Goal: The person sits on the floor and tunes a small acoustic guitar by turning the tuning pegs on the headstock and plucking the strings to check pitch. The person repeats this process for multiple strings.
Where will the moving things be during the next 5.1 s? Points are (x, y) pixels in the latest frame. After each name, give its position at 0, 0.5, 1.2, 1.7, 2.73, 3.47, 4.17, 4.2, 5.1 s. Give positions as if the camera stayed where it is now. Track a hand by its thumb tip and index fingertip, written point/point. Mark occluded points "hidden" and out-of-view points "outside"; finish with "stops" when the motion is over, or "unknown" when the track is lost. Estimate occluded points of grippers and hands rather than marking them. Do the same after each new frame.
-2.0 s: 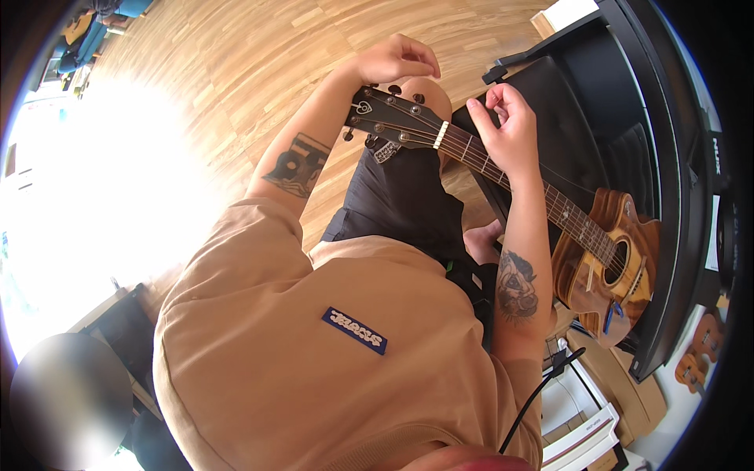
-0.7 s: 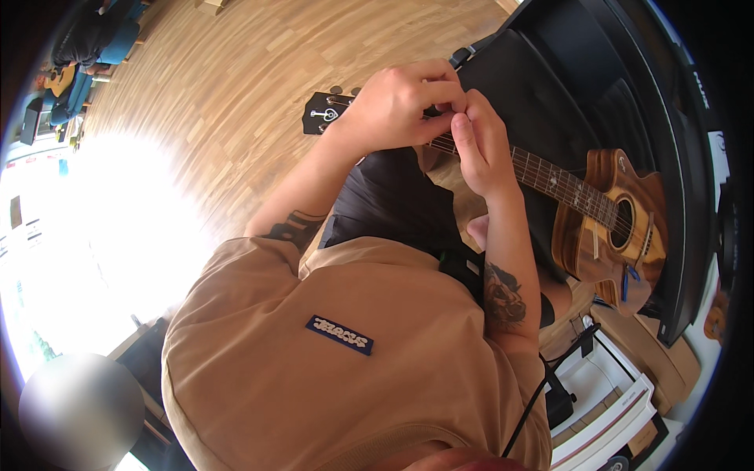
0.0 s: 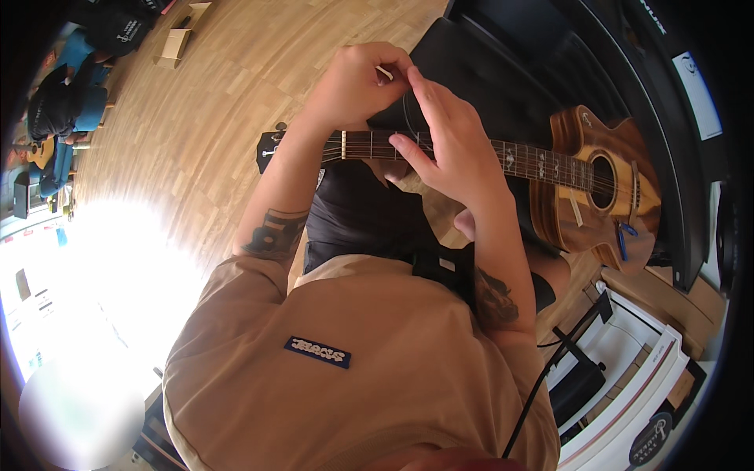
small wooden acoustic guitar: (565, 171) (562, 172) (563, 178) (564, 175) (548, 166) (539, 166) (542, 165) stops
loose guitar string: (405, 106) (405, 64) hidden hidden hidden hidden hidden hidden hidden
left hand: (401, 78)/(409, 69) (366, 19)/(369, 17) outside (509, 107)/(519, 105) (300, 131)/(304, 120) (319, 122)/(318, 123) (311, 119)/(318, 122) (311, 120)/(319, 122) (310, 118)/(311, 118)
right hand: (398, 138)/(412, 79) (435, 141)/(436, 123) (426, 148)/(433, 137) (429, 147)/(435, 139) (423, 159)/(437, 135) (378, 159)/(370, 131) (375, 159)/(370, 131) (375, 159)/(370, 131) (368, 139)/(375, 133)

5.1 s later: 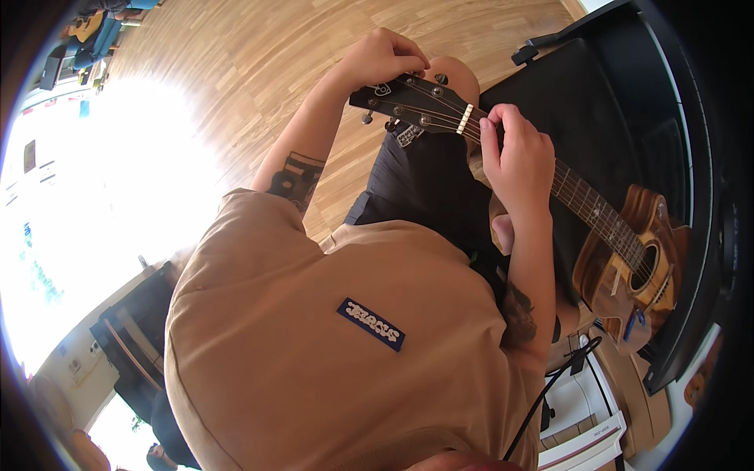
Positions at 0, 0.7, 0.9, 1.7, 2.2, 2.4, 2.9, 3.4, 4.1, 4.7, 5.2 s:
right hand: (484, 123)/(493, 120) (470, 131)/(480, 114) (470, 130)/(480, 113) (470, 131)/(478, 114) (470, 132)/(476, 111) (472, 133)/(466, 110) (472, 135)/(467, 107) (470, 135)/(478, 113) stops

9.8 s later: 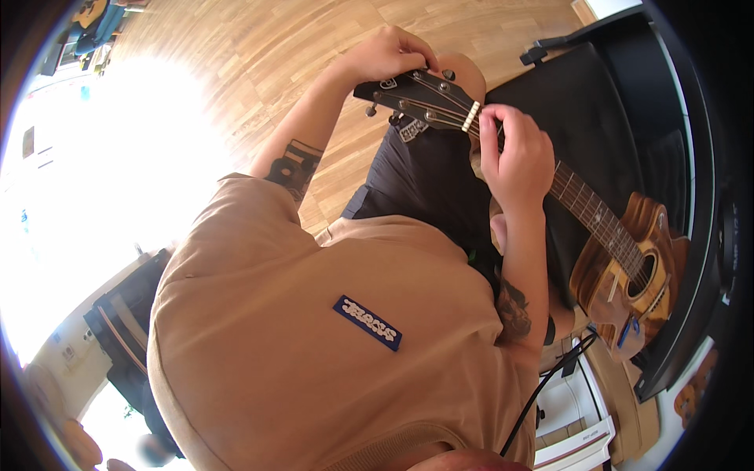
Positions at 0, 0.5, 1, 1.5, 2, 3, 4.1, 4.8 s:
right hand: (479, 119)/(489, 115) (480, 104)/(493, 108) (476, 101)/(503, 134) (481, 109)/(510, 148) (481, 113)/(510, 152) stops

